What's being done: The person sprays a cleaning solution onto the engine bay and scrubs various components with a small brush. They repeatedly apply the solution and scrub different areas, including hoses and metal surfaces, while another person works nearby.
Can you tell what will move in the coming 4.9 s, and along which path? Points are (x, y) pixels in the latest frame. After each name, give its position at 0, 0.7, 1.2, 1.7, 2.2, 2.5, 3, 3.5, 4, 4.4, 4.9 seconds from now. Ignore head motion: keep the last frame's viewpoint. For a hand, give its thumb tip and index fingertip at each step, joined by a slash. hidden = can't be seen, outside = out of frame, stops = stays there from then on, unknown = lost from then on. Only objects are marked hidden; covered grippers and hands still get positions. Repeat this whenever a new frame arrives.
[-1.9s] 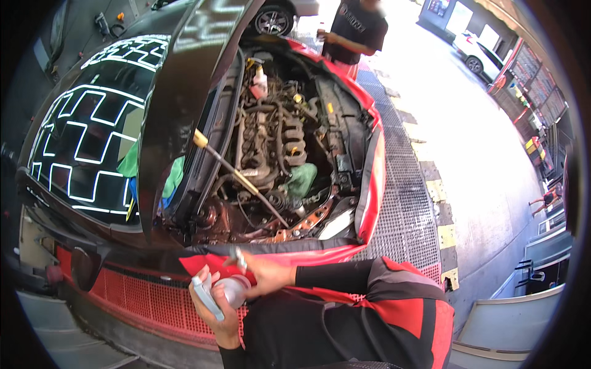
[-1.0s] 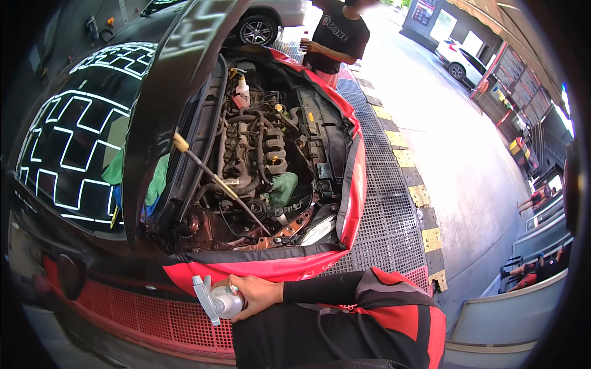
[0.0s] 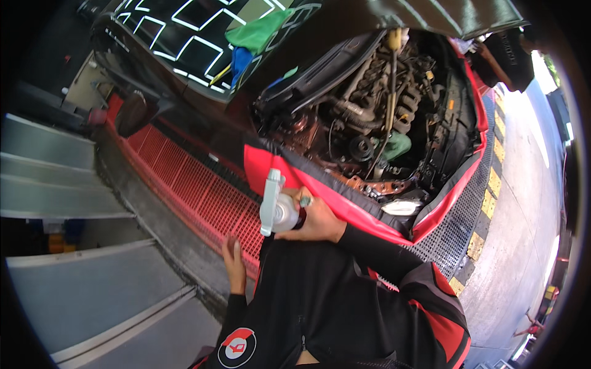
translucent degreaser spray bottle: (282, 210) (254, 212) (252, 201) (250, 201) (254, 200) (259, 206) (244, 233) (242, 236) (241, 233) (244, 233) (248, 233)
teal and white toothbrush: (305, 201) (297, 182) (289, 127) (284, 135) (285, 124) (279, 125) (274, 137) (288, 134) (286, 134) (283, 141) (283, 141)
left hand: (240, 243)/(224, 234) (239, 184)/(241, 167) (275, 156)/(264, 160) (276, 149)/(262, 153) (274, 156)/(262, 157) (269, 178)/(264, 168) (242, 207)/(236, 198) (237, 212)/(231, 203) (238, 211)/(231, 201) (240, 211)/(233, 202) (243, 210)/(237, 201)
right hand: (281, 237)/(286, 190) (286, 211)/(300, 183) (299, 137)/(292, 127) (293, 146)/(288, 137) (290, 133)/(287, 128) (285, 137)/(282, 133) (284, 142)/(278, 136) (298, 138)/(292, 133) (295, 140)/(289, 133) (293, 148)/(289, 142) (289, 149)/(285, 142)

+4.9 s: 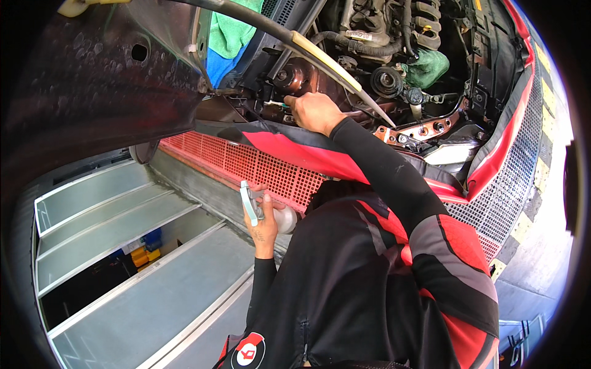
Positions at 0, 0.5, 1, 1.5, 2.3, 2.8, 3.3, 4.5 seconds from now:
translucent degreaser spray bottle: (276, 216) (275, 214) (274, 213) (273, 213) (274, 213) (268, 211) (262, 225) (265, 224)
teal and white toothbrush: (285, 105) (287, 108) (279, 103) (290, 99) (263, 108) (254, 105) (246, 103) (263, 114)
left hand: (264, 196)/(258, 186) (265, 194)/(259, 184) (264, 195)/(258, 185) (264, 195)/(258, 186) (265, 194)/(258, 184) (256, 188)/(252, 179) (246, 207)/(242, 197) (253, 205)/(248, 195)
right hand: (295, 112)/(289, 104) (301, 113)/(292, 104) (286, 102)/(287, 97) (292, 84)/(295, 86) (268, 106)/(270, 105) (247, 104)/(250, 106) (247, 98)/(251, 100) (277, 114)/(274, 110)

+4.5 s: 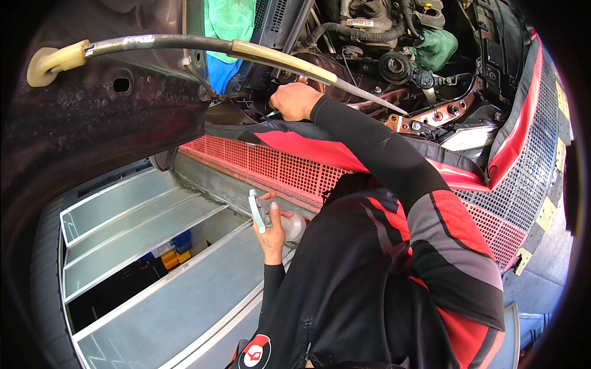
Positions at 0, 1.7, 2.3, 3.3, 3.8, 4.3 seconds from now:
translucent degreaser spray bottle: (284, 222) (280, 224) (283, 218) (274, 187) stops
teal and white toothbrush: (274, 113) (251, 106) (259, 107) (267, 105) (271, 104) (254, 106)
left hand: (271, 204)/(266, 195) (269, 204)/(263, 197) (274, 198)/(268, 189) (273, 130)/(260, 143) (271, 132)/(251, 139) (274, 129)/(257, 144)
right hand: (288, 112)/(285, 108) (261, 114)/(259, 109) (277, 113)/(264, 104) (281, 109)/(277, 100) (283, 107)/(282, 100) (262, 111)/(256, 102)

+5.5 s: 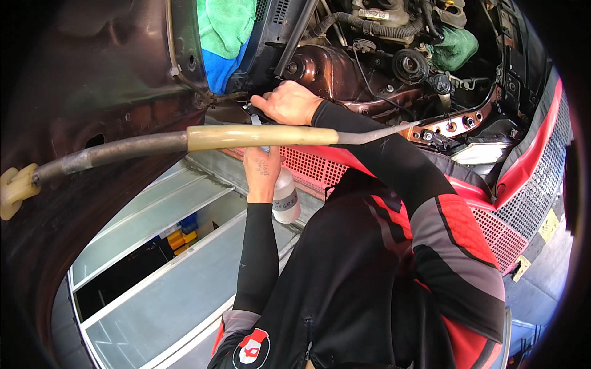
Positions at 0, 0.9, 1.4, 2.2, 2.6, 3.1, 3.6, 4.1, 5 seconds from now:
translucent degreaser spray bottle: (281, 183) (283, 193) (279, 223) (282, 227) (281, 223) (284, 224) (291, 224) stops
teal and white toothbrush: (253, 105) (264, 104) (270, 111) (256, 103) (253, 102) (278, 112) (276, 108) (275, 104) (275, 112)
left hand: (275, 133)/(259, 131) (278, 160)/(269, 157) (276, 206)/(270, 204) (282, 210)/(278, 211) (281, 208)/(277, 208) (285, 210)/(282, 210) (290, 211)/(287, 212) (293, 215)/(290, 216) (296, 211)/(291, 210)
right hand: (267, 109)/(262, 102) (271, 107)/(266, 96) (282, 111)/(282, 104) (266, 110)/(263, 106) (269, 110)/(268, 106) (286, 107)/(283, 103) (281, 107)/(282, 100) (280, 104)/(279, 97) (274, 106)/(275, 101)

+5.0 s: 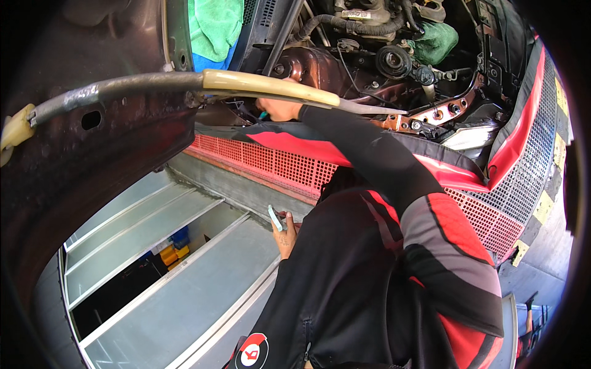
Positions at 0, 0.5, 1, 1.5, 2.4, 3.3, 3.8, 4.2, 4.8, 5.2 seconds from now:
translucent degreaser spray bottle: (288, 226) (288, 229) (288, 229) (282, 234) (285, 233) (285, 235) (287, 226) (285, 212) (279, 194) (278, 189)
teal and white toothbrush: (263, 114) (284, 105) (268, 110) (265, 112) (240, 116) (241, 112) (265, 108) (287, 105) (301, 92) (298, 94)
left hand: (289, 214)/(284, 214) (288, 218)/(283, 217) (288, 218)/(281, 216) (288, 224)/(282, 225) (289, 222)/(281, 222) (289, 226)/(284, 226) (289, 217)/(282, 215) (288, 205)/(281, 200) (276, 171)/(272, 161) (276, 132)/(274, 138)
right hand: (262, 108)/(263, 104) (283, 100)/(286, 97) (267, 101)/(267, 98) (278, 112)/(272, 107) (253, 121)/(251, 117) (253, 116)/(248, 110) (278, 108)/(276, 104) (296, 101)/(297, 96) (314, 94)/(312, 87) (309, 95)/(306, 87)

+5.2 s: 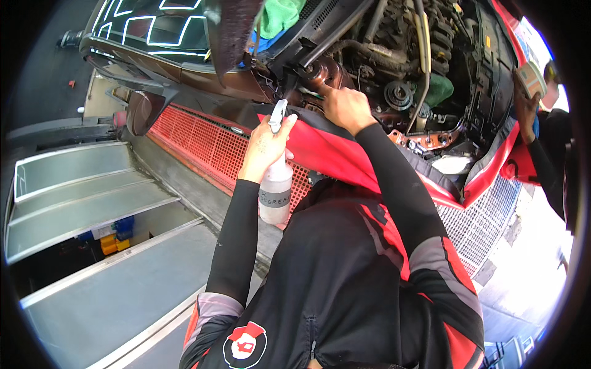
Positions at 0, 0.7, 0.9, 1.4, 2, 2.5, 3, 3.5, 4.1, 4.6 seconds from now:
translucent degreaser spray bottle: (275, 175) (282, 164) (284, 165) (288, 177) (268, 206) (273, 198) (276, 185) (289, 163) (298, 174) (312, 204)
teal and white toothbrush: (317, 95) (308, 90) (308, 83) (299, 76) (302, 79) (308, 102) (322, 88) (336, 98) (374, 159) (370, 181)
left hand: (294, 118)/(283, 127) (299, 114)/(287, 126) (300, 114)/(289, 125) (298, 137)/(287, 138) (272, 191)/(263, 187) (277, 182)/(268, 177) (286, 164)/(280, 159) (306, 108)/(298, 119) (319, 131)/(311, 122) (318, 188)/(316, 162)
right hand: (327, 99)/(324, 92) (321, 94)/(319, 88) (324, 88)/(322, 82) (300, 72)/(308, 72) (304, 73)/(307, 73) (302, 101)/(303, 97) (333, 92)/(334, 88) (344, 103)/(344, 98) (384, 175)/(385, 162) (373, 201)/(374, 198)

